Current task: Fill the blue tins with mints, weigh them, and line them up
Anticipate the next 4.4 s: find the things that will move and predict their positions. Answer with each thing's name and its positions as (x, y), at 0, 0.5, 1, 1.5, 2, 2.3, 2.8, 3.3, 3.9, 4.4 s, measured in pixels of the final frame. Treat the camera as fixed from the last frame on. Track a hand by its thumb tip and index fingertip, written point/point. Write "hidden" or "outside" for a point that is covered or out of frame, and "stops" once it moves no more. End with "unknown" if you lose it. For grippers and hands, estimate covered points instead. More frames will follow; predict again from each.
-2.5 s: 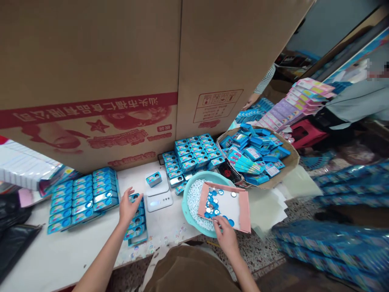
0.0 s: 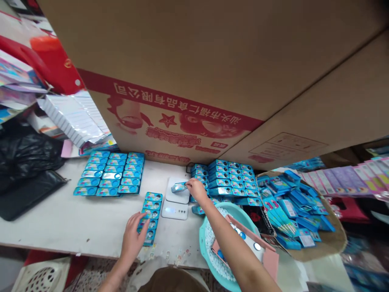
blue tin: (179, 187) (178, 188) (182, 186) (186, 185) (148, 264) (145, 251) (146, 240) stops
left hand: (148, 222)/(147, 215) (147, 223)/(148, 217) (154, 210)/(154, 205) (188, 190)/(188, 180) (142, 269)/(155, 255) (136, 264)/(149, 252) (152, 249)/(157, 229) (171, 254)/(175, 234) (237, 265)/(236, 256) (240, 251)/(240, 246)
right hand: (188, 186)/(184, 187) (186, 187)/(183, 184) (211, 221)/(208, 218) (211, 239)/(208, 232) (211, 259)/(206, 250) (200, 266)/(196, 257) (206, 269)/(203, 260) (243, 248)/(243, 243) (235, 252)/(233, 241) (240, 252)/(234, 245)

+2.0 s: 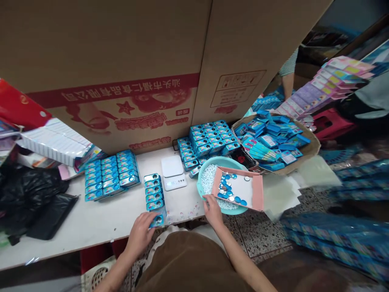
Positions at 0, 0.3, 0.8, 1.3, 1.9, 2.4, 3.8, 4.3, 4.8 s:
blue tin: (156, 221) (155, 217) (155, 211) stops
bunch of round blue lids: hidden hidden hidden hidden (225, 187) (228, 187) (199, 222) hidden hidden
left hand: (153, 225)/(159, 213) (151, 227)/(158, 216) (160, 213)/(159, 200) (173, 209)/(171, 196) (224, 195)/(223, 191) (228, 188)/(228, 185) (151, 178)/(151, 178) (153, 178)/(150, 176) (153, 180)/(150, 176)
right hand: (205, 201)/(201, 197) (197, 208)/(193, 204) (203, 208)/(199, 204) (230, 185)/(230, 182) (226, 191)/(224, 184) (229, 189)/(225, 187) (196, 213)/(197, 218) unknown

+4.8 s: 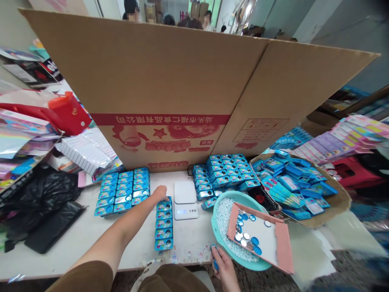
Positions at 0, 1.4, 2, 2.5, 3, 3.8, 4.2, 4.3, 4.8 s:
bunch of round blue lids: hidden (214, 260) (216, 259) (202, 259) (186, 256) (200, 246) (208, 243) (223, 238) (252, 237)
left hand: (169, 203)/(166, 197) (169, 205)/(168, 204) (173, 206)/(168, 196) (179, 212)/(177, 203) (176, 233)/(177, 233) (170, 221)/(176, 216) (176, 217)/(179, 214) (183, 220)/(184, 216) (191, 233)/(192, 230)

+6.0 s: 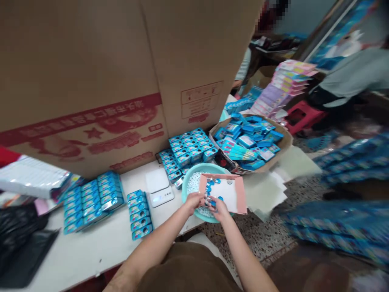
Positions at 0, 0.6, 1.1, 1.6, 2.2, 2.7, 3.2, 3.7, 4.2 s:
tray of blue tins: (139, 215) (139, 215) (139, 215) (139, 215) (134, 221) (135, 222) (134, 222) (137, 221) (138, 220)
bunch of round blue lids: (211, 203) (184, 223) (171, 233) (151, 229) hidden hidden hidden hidden hidden
left hand: (207, 192)/(205, 196) (139, 223)/(142, 225) (137, 227)/(142, 225) (129, 230)/(133, 223) (133, 232)/(135, 229) (132, 231)/(131, 229) (127, 240)/(130, 239) (128, 244)/(135, 248) (138, 239)/(145, 243)
right hand: (207, 194)/(209, 197) (180, 211)/(181, 212) (167, 227)/(167, 224) (144, 229)/(146, 227) (141, 229)/(143, 227) (141, 230)/(145, 230) (143, 239)/(142, 237) (143, 238)/(147, 230) (145, 238)/(147, 234)

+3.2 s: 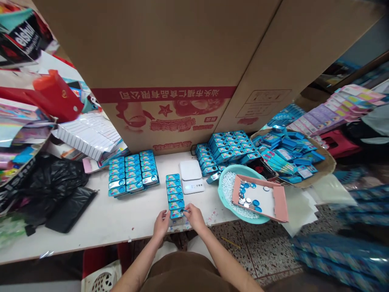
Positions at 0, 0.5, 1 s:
left hand: (169, 210)/(167, 211) (170, 213)/(172, 220) (180, 212)/(181, 218)

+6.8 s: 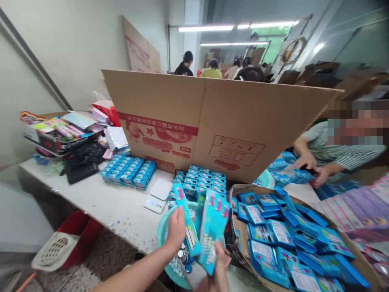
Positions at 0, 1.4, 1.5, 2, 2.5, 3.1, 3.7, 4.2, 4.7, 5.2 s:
stack of empty blue cardboard trays: (212, 230) (158, 231) (157, 227) (160, 214) (215, 229) (256, 238) stops
empty blue cardboard tray: (187, 219) (132, 203) stops
blue tin: hidden hidden hidden hidden hidden hidden (165, 188) (127, 202) (152, 184) (162, 179)
left hand: (180, 204)/(184, 214) (141, 212)/(147, 212) (145, 214)/(153, 214) (152, 208)/(157, 208) (178, 204)/(182, 197) (187, 186)/(190, 184) (164, 191)/(167, 185) (125, 203)/(129, 199) (150, 187)/(153, 182) (158, 185)/(162, 173)
right hand: (215, 244)/(204, 232) (149, 236)/(147, 234) (149, 233)/(144, 230) (159, 218)/(157, 214) (215, 237)/(210, 232) (259, 246)/(256, 254) (201, 230)/(196, 235) (188, 240)/(188, 246) (168, 231)/(169, 236) (167, 240)/(168, 243)

